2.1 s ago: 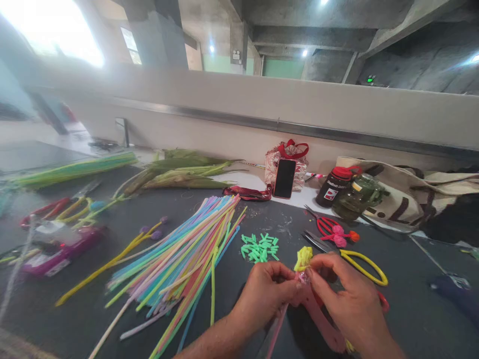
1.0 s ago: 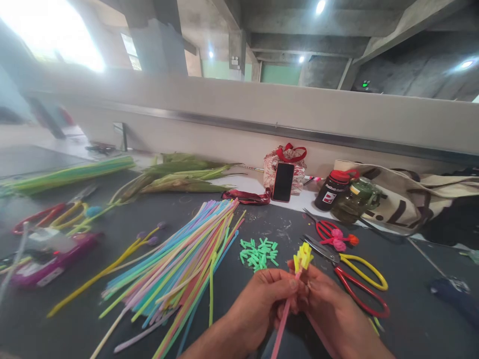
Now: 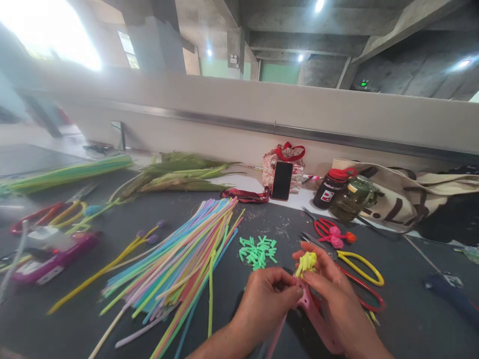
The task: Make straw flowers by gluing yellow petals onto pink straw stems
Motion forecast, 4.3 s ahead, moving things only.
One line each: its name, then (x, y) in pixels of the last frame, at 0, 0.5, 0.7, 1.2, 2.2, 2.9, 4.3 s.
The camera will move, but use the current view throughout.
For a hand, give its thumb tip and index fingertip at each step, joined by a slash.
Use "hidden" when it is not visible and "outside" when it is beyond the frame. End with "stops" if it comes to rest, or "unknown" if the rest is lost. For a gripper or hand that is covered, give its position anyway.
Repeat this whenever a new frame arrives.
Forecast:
left hand: (299, 293)/(302, 300) (305, 281)/(298, 297) (306, 285)/(299, 300) (309, 287)/(301, 298) (297, 273)/(300, 293) (302, 277)/(297, 291) (296, 279)/(289, 290)
right hand: (305, 271)/(306, 249) (317, 262)/(309, 249) (310, 270)/(308, 250) (314, 265)/(308, 249) (304, 273)/(300, 254) (305, 274)/(304, 251) (292, 300)/(291, 314)

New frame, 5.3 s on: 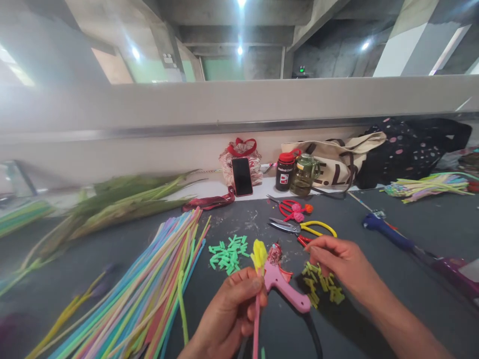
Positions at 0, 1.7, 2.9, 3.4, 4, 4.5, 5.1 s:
pink straw stem with yellow flower head: (259, 286) (243, 268) (246, 271) (245, 271) (232, 266) (249, 276) (253, 281)
pink hot glue gun: (278, 280) hidden hidden hidden (271, 297) stops
left hand: (262, 281)/(258, 295) (247, 259)/(245, 271) (249, 260)/(247, 271) (250, 260)/(247, 271) (237, 252)/(233, 263) (255, 264)/(251, 276) (259, 268)/(256, 282)

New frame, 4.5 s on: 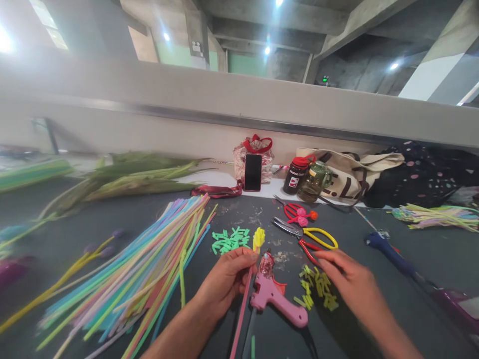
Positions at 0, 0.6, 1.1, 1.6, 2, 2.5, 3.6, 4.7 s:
small yellow straw petal: hidden hidden (286, 270) (273, 267) (261, 265) (267, 258) (265, 256) (263, 257)
left hand: (259, 256)/(253, 267) (263, 260)/(257, 274) (265, 261)/(260, 275) (262, 257)/(259, 269) (261, 258)/(259, 269) (262, 258)/(260, 272) stops
right hand: (318, 266)/(309, 262) (311, 285)/(306, 294) (297, 270)/(294, 278) (276, 268)/(267, 276) (269, 263)/(264, 269) (274, 257)/(273, 252) (273, 257)/(270, 252) (272, 257)/(267, 256)

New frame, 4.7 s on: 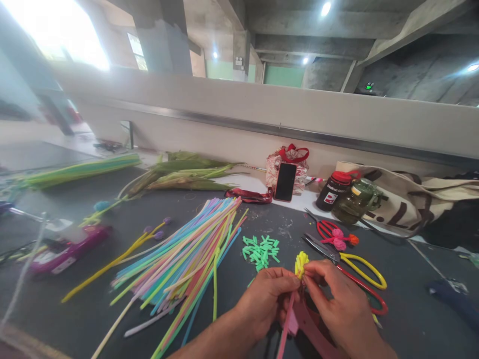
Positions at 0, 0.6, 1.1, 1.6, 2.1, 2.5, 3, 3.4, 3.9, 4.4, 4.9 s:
pink straw stem with yellow flower head: (294, 289) (294, 287) (295, 287) (291, 280) (287, 270) (290, 272) (289, 271) (297, 279) stops
left hand: (300, 283)/(297, 292) (299, 280)/(295, 287) (301, 278)/(298, 292) (294, 268)/(297, 284) (291, 264)/(286, 272) (296, 268)/(289, 272) (294, 270)/(288, 274) (303, 280)/(294, 284) stops
right hand: (311, 277)/(306, 275) (300, 275)/(304, 284) (302, 273)/(302, 283) (317, 266)/(311, 282) (289, 289)/(287, 302) (289, 287)/(285, 301) (296, 283)/(294, 298) (302, 277)/(300, 284) (303, 276)/(298, 283) stops

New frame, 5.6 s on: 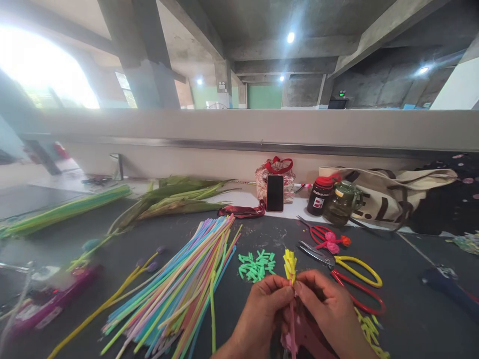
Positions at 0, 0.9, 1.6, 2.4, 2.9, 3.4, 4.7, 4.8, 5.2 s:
left hand: (295, 288)/(291, 295) (296, 289)/(290, 296) (300, 293)/(293, 298) (296, 286)/(292, 299) (291, 286)/(291, 296) (297, 293)/(294, 305) (292, 298)/(288, 308) stops
right hand: (296, 285)/(294, 292) (297, 285)/(300, 293) (299, 284)/(303, 300) (298, 286)/(304, 300) (306, 274)/(307, 284) (301, 281)/(298, 263) (313, 274)/(302, 267) (315, 273)/(304, 267) (318, 273)/(310, 272)

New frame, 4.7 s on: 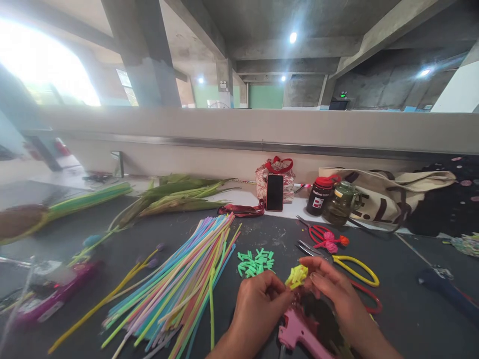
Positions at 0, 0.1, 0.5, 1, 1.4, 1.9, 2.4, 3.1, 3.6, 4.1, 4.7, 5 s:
pink straw stem with yellow flower head: (286, 294) (287, 294) (288, 294) (275, 280) (279, 279) (284, 276) (280, 270) (296, 276) (292, 272) (285, 266) (292, 266) (293, 267)
left hand: (290, 295)/(286, 305) (290, 295)/(286, 306) (291, 296)/(286, 305) (285, 277)/(274, 281) (291, 277)/(278, 278) (282, 270)/(285, 284) (282, 260)/(280, 278) (302, 271)/(299, 281) (296, 267)/(297, 271) (293, 265)/(284, 261) (272, 261)/(264, 266) (278, 266)/(276, 266)
right hand: (311, 272)/(301, 265) (313, 271)/(302, 265) (316, 271)/(308, 270) (288, 294)/(287, 305) (275, 293)/(275, 298) (287, 302)/(278, 305) (287, 285)/(284, 291) (301, 269)/(295, 270) (312, 260)/(299, 260) (284, 283)/(282, 289) (288, 284)/(293, 294) (289, 284)/(295, 294)

